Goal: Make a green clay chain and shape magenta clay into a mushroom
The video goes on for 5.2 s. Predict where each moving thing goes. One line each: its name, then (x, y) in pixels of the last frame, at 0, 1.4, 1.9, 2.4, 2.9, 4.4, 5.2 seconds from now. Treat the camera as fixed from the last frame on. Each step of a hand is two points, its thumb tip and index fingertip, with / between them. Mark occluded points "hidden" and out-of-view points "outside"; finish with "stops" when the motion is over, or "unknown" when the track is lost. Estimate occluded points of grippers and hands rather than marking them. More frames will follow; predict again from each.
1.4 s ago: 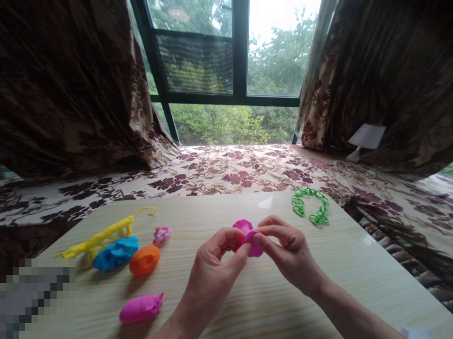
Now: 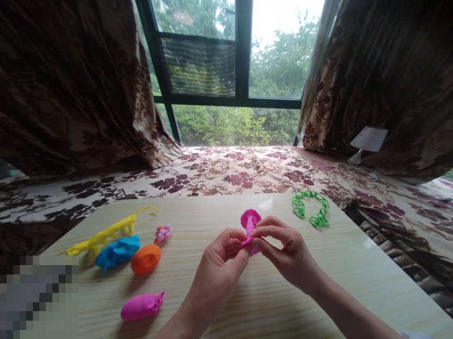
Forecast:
magenta clay mushroom: (250, 229) (248, 244) (250, 243) (252, 220) (264, 253) (244, 243) (242, 244)
left hand: (253, 246)/(253, 242) (249, 245)/(254, 242) (251, 246)/(254, 240) (245, 239)/(246, 229) (258, 260)/(264, 255) (239, 255)/(244, 258) (239, 257)/(244, 256)
right hand: (256, 241)/(250, 240) (256, 244)/(253, 247) (257, 241)/(254, 244) (262, 238)/(257, 235) (283, 280)/(268, 277) (248, 256)/(246, 260) (257, 255)/(247, 258)

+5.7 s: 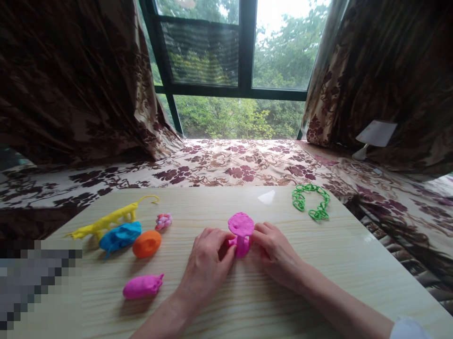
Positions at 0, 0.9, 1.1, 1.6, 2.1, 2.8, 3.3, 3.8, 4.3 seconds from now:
right hand: (261, 248)/(246, 249) (263, 254)/(243, 252) (262, 260)/(242, 251) (261, 256)/(245, 252) (266, 253)/(244, 249) (262, 264)/(246, 256) (262, 259)/(245, 253) (261, 264)/(246, 261) (265, 257)/(252, 257)

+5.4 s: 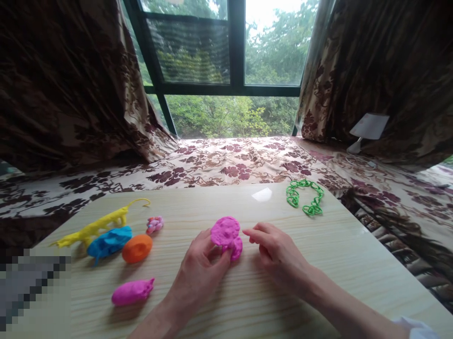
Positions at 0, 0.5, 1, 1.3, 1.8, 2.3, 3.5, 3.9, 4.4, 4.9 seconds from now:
magenta clay mushroom: (228, 237) (229, 233) (240, 233) (234, 234) (229, 234) (230, 233) (229, 237) (230, 236) (231, 220) (221, 206)
left hand: (233, 247)/(235, 234) (232, 249)/(235, 247) (233, 249)/(238, 247) (233, 248)/(238, 245) (231, 247)/(235, 246) (231, 247)/(236, 245) (231, 247)/(235, 249) (237, 248)/(241, 242) (228, 240)/(239, 227) (213, 209)/(235, 196)
right hand: (262, 248)/(240, 239) (246, 262)/(239, 255) (250, 261)/(239, 254) (258, 250)/(243, 249) (250, 262)/(238, 256) (247, 259)/(239, 253) (253, 264)/(241, 260) (252, 248)/(240, 250) (233, 228)/(219, 222) (224, 224)/(223, 197)

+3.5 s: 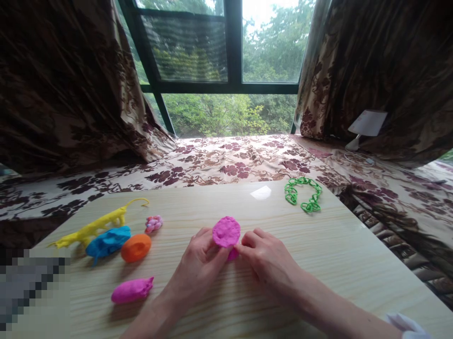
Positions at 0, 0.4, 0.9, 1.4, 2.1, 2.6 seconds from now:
magenta clay mushroom: (228, 236) (229, 235) (229, 219) (219, 205) (216, 209) (224, 203)
left hand: (230, 246)/(234, 248) (236, 247)/(240, 241) (226, 239)/(237, 225) (210, 209)/(233, 196) (198, 211)/(229, 198) (222, 213)/(236, 199)
right hand: (252, 263)/(240, 259) (251, 246)/(239, 249) (231, 227)/(217, 221) (222, 223)/(222, 196) (207, 241)/(214, 202) (227, 215)/(221, 197)

